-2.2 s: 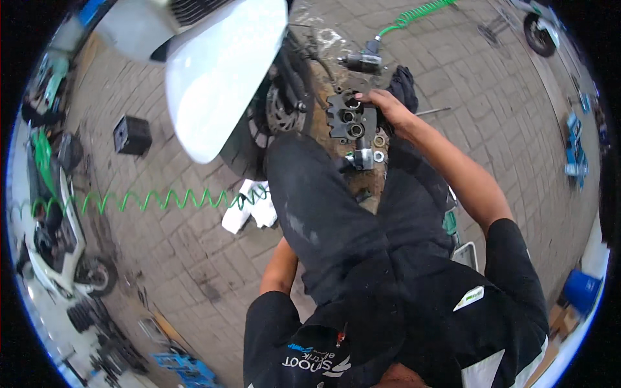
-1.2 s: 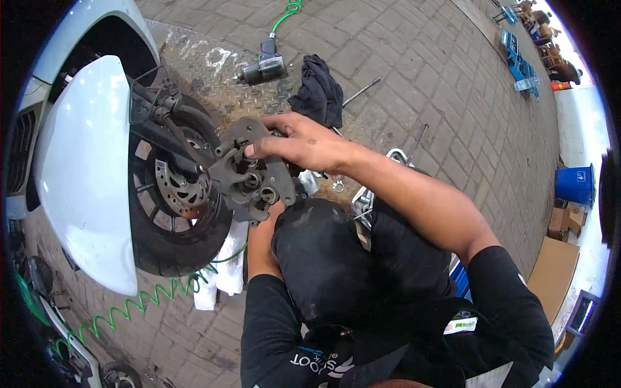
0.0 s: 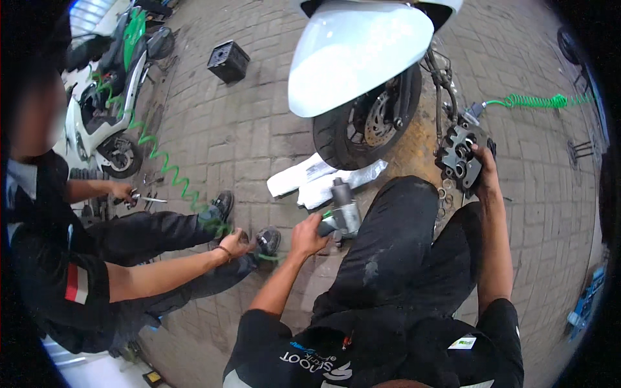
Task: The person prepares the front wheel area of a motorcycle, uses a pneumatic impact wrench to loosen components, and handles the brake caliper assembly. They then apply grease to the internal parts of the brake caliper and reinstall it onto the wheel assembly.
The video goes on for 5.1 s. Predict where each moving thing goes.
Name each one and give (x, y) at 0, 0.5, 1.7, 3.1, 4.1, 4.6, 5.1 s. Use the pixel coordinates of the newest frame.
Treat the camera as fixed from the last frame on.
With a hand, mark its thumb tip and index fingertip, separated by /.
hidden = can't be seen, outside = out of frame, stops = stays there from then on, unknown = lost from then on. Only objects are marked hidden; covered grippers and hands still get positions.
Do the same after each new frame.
dark metal brake caliper: (460, 155) (449, 158) (422, 148) (455, 151) stops
silver pneumatic impact wrench: (341, 213) (254, 226) (122, 152) hidden hidden hidden hidden
dark brake pad: hidden hidden hidden (503, 172) (427, 223) (393, 241) (459, 156)
dark brake pad: (472, 174) (461, 175) (431, 167) (475, 183) (452, 228) stops
left hand: (327, 235)/(321, 220) (248, 244)/(269, 236) (375, 123)/(398, 123) (440, 127)/(454, 133) (437, 125)/(450, 128) (438, 126)/(452, 131) (434, 125)/(453, 133)
right hand: (474, 145)/(467, 150) (465, 149)/(456, 151) (443, 143)/(433, 145) (493, 174)/(497, 170) (437, 263)/(442, 252) (399, 247)/(400, 231) (469, 192)/(467, 173)

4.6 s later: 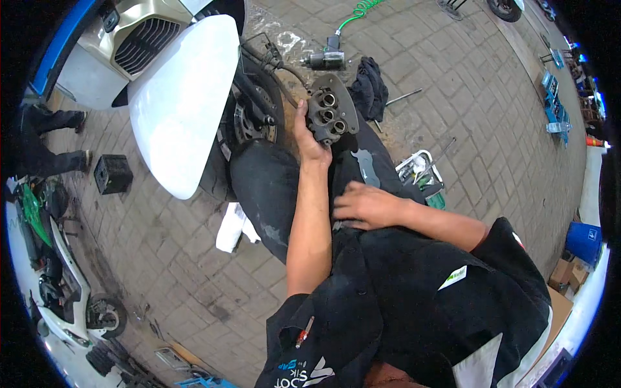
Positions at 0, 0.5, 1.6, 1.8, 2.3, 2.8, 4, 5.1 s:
dark metal brake caliper: (329, 112) (327, 112) (321, 114) (323, 112) (322, 101) (314, 104) (319, 106) (327, 104)
dark brake pad: (340, 224) (335, 117) (328, 116) (330, 113) (331, 102) (324, 103) (320, 106) (329, 103)
dark brake pad: (367, 169) (367, 169) (367, 169) (367, 169) (367, 169) (367, 169) (324, 70) (312, 68)
left hand: (298, 103)/(315, 94) (294, 106)/(317, 96) (292, 105)/(306, 97) (294, 103)/(311, 95) (330, 123)/(304, 99) (335, 123)/(306, 102) (329, 123)/(286, 107) (344, 127)/(301, 102)
right hand: (348, 225)/(339, 212) (369, 139)/(354, 128) (346, 150)/(348, 130) (347, 148)/(347, 126) (350, 133)/(349, 100) (352, 126)/(348, 103) (337, 62)/(335, 62) (311, 61)/(315, 59)

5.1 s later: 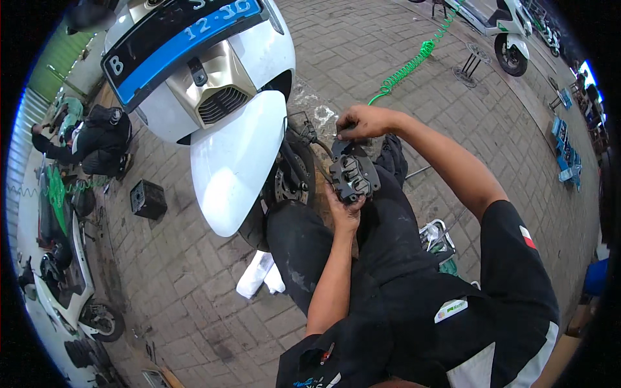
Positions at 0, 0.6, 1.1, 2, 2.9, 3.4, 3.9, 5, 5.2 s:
dark metal brake caliper: (353, 176) (358, 174) (358, 172) (344, 176) (325, 177) (322, 179) (326, 181) stops
dark brake pad: (343, 145) (344, 143) (359, 162) (341, 179) (323, 180) (323, 181) (330, 181) (336, 177) (335, 179)
left hand: (366, 196)/(332, 172) (370, 192)/(341, 169) (375, 193)/(339, 170) (352, 196)/(322, 177) (330, 200)/(315, 176) (320, 201)/(320, 182) (336, 198)/(312, 180) (335, 197)/(310, 174) (344, 198)/(309, 172)
right hand: (343, 139)/(346, 136) (353, 139)/(356, 134) (384, 181)/(377, 155) (364, 201)/(369, 183) (346, 194)/(345, 178) (339, 195)/(340, 171) (345, 195)/(339, 172) (344, 197)/(337, 153) (348, 199)/(340, 156)

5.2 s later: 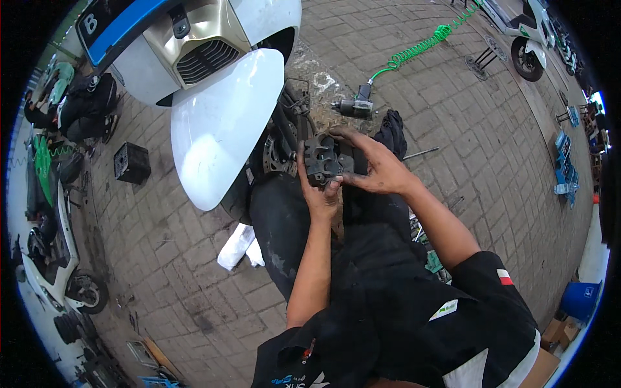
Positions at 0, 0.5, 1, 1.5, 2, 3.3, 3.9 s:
dark metal brake caliper: (325, 159) (333, 159) (333, 162) (337, 160) (329, 157) (306, 159) (301, 159)
left hand: (341, 178)/(302, 143) (340, 178)/(309, 143) (348, 189)/(311, 143) (352, 184)/(313, 144) (316, 182)/(302, 146) (286, 184)/(280, 148) (278, 183)/(275, 151)
right hand: (344, 179)/(340, 130) (349, 178)/(343, 128) (354, 188)/(349, 123) (355, 181)/(350, 126) (374, 163)/(359, 116) (413, 230)/(418, 230) (399, 226)/(406, 224)

